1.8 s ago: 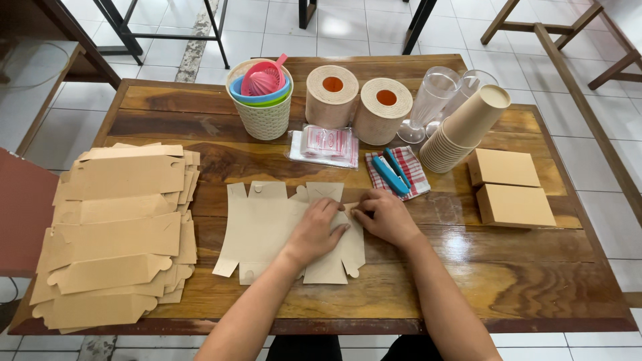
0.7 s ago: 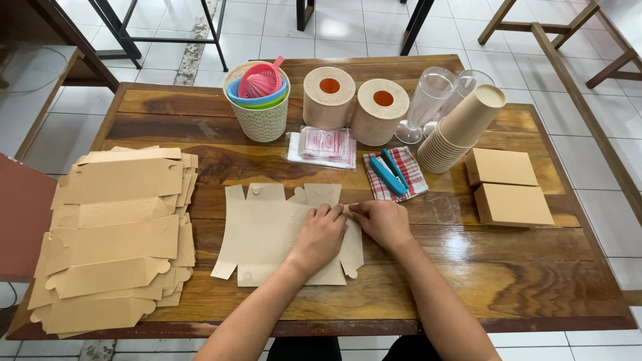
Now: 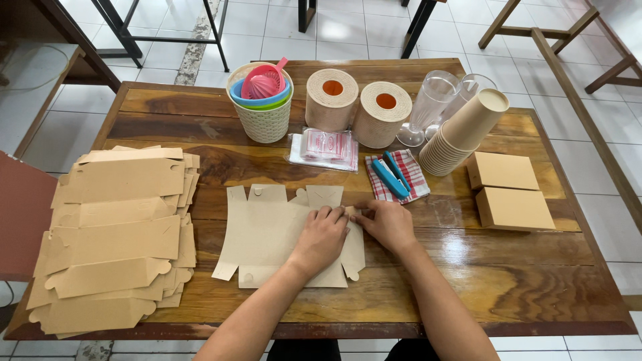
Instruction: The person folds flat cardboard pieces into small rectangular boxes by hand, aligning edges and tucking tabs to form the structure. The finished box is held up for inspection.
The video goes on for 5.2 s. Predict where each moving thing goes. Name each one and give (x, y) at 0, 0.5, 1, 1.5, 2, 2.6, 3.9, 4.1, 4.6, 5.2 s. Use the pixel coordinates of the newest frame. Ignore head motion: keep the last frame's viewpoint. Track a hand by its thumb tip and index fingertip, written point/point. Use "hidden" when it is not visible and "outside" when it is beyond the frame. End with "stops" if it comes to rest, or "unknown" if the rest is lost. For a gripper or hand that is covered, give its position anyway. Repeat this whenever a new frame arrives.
left hand: (347, 229)/(346, 217) (347, 230)/(347, 218) (340, 234)/(343, 216) (311, 230)/(311, 212) (311, 234)/(304, 208) (328, 238)/(320, 218) (332, 238)/(309, 209) (332, 241)/(309, 210) (330, 235)/(308, 210) (312, 223)/(306, 202)
right hand: (356, 217)/(357, 207) (355, 217)/(358, 210) (355, 205)/(360, 206) (330, 213)/(328, 178) (325, 229)/(335, 225) (334, 225)/(333, 218) (332, 226)/(338, 214) (332, 228)/(332, 218) (338, 226)/(347, 222) (332, 231)/(331, 210)

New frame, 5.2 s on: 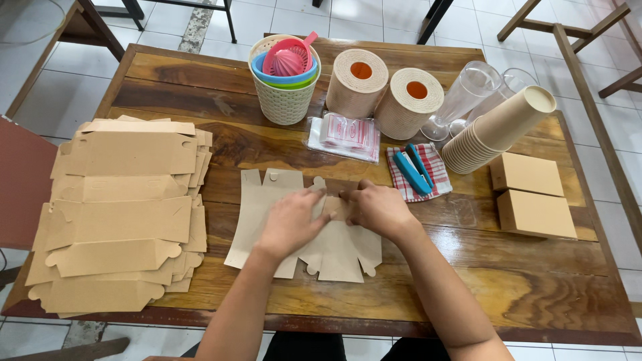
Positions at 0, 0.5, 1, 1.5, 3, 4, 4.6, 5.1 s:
brown die-cut cardboard box blank: (305, 225) (333, 234) (335, 236) stops
left hand: (332, 214)/(326, 191) (311, 222)/(304, 186) (325, 229)/(323, 197) (339, 232)/(337, 200) (317, 216)/(323, 182) (298, 203)/(291, 172) (296, 207)/(295, 200) (294, 193)/(296, 196)
right hand: (351, 224)/(351, 201) (361, 217)/(360, 187) (350, 208)/(349, 199) (344, 211)/(347, 205) (347, 212)/(351, 211) (328, 192)/(331, 182) (323, 207)/(319, 191) (324, 206)/(322, 190)

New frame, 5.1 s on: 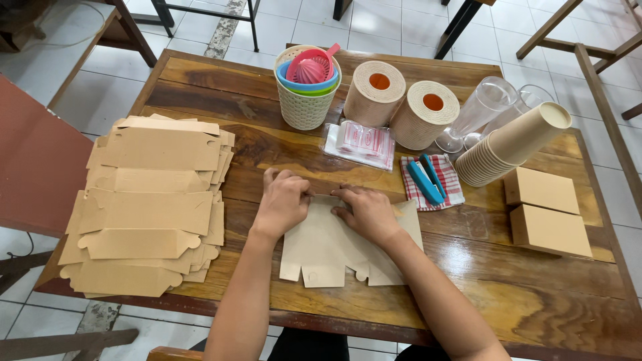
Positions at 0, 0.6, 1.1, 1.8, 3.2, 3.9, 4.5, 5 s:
left hand: (308, 196)/(309, 198) (315, 199)/(317, 197) (315, 201)/(317, 200) (317, 197)/(318, 195) (316, 209)/(326, 202) (316, 214)/(332, 192) (342, 224)/(336, 200) (352, 239)/(317, 203)
right hand: (335, 210)/(334, 195) (339, 211)/(337, 194) (340, 209)/(338, 195) (341, 209)/(340, 192) (340, 215)/(332, 206) (339, 208)/(345, 206) stops

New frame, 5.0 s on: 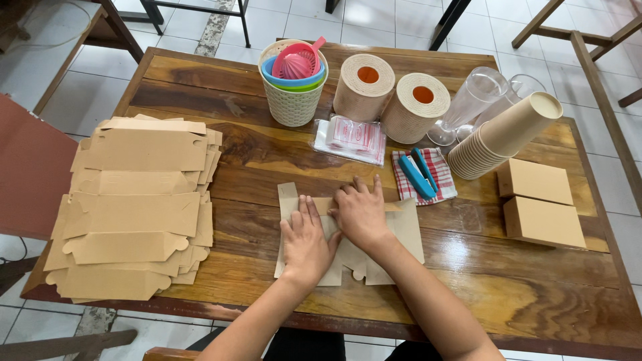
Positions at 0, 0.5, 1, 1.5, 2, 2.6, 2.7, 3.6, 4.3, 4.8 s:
left hand: (344, 236)/(309, 201) (342, 235)/(310, 204) (330, 227)/(310, 200) (284, 205)/(294, 197) (283, 212)/(289, 211) (282, 202)/(276, 197) (283, 206)/(278, 198) (294, 204)/(296, 184) (283, 211)/(284, 202) (279, 203)/(276, 204)
right hand: (332, 213)/(337, 200) (331, 213)/(322, 202) (330, 216)/(337, 203) (329, 218)/(338, 202) (319, 208)/(327, 195) (305, 211)/(287, 198) (306, 211)/(290, 199) (308, 222)/(312, 215) (356, 212)/(358, 178) (358, 216)/(356, 203)

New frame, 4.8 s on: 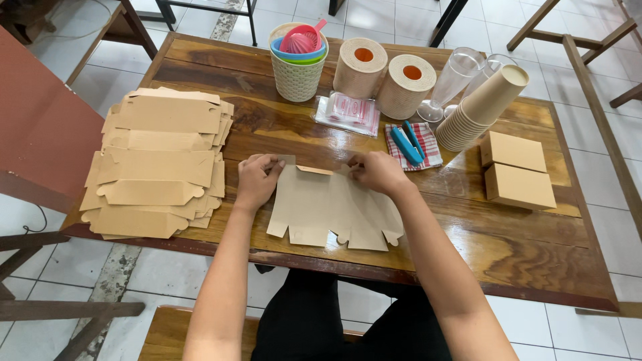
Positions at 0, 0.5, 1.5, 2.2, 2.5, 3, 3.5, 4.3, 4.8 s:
brown die-cut cardboard box blank: (336, 206) (331, 215) (343, 171) (362, 148) (374, 147) (384, 125) (388, 131) (387, 126) (396, 126)
left hand: (283, 162)/(280, 164) (280, 160)/(283, 159) (334, 134)/(346, 132) (348, 119)/(374, 106) (351, 134)/(359, 87) (351, 89)/(363, 79) (357, 93)/(360, 72) (311, 98)/(328, 81) (306, 87)/(321, 74)
right hand: (352, 176)/(351, 166) (320, 182)/(319, 170) (393, 142)/(389, 107) (380, 140)/(387, 103) (400, 128)/(405, 112) (419, 123)/(431, 106) (433, 131)/(443, 108) (459, 128)/(459, 98) (467, 115)/(469, 93)

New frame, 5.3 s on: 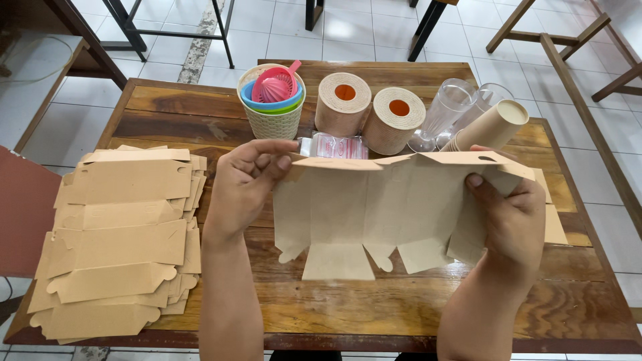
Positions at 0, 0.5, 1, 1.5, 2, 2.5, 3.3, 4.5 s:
brown die-cut cardboard box blank: (386, 209) (392, 214) (364, 214) (371, 193) (419, 180) (441, 162) (454, 162) (453, 178)
left hand: (289, 160)/(295, 149) (361, 230)/(350, 165) (326, 201)/(342, 170) (352, 196)/(365, 165) (391, 211)/(396, 190) (390, 200)/(388, 189) (386, 218)/(387, 209) (387, 207)/(385, 202)
right hand: (474, 176)/(474, 154) (429, 216)/(404, 185) (409, 199)/(415, 177) (407, 195)/(407, 181) (410, 194)/(431, 172) (413, 193)/(428, 178) (403, 206)/(414, 203) (404, 215)/(418, 217)

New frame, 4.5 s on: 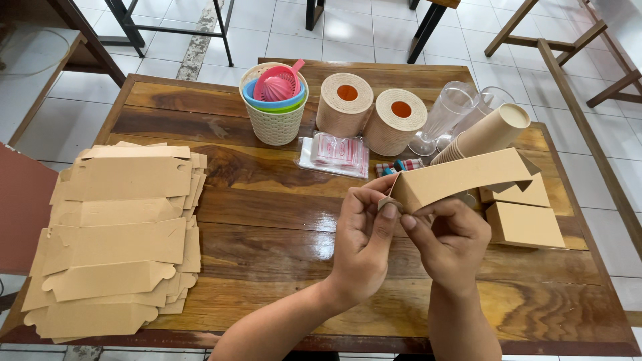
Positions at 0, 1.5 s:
brown die-cut cardboard box blank: (456, 180) (473, 206)
left hand: (391, 208)/(389, 204) (402, 236)/(410, 214)
right hand: (406, 216)/(421, 218) (425, 239)/(416, 211)

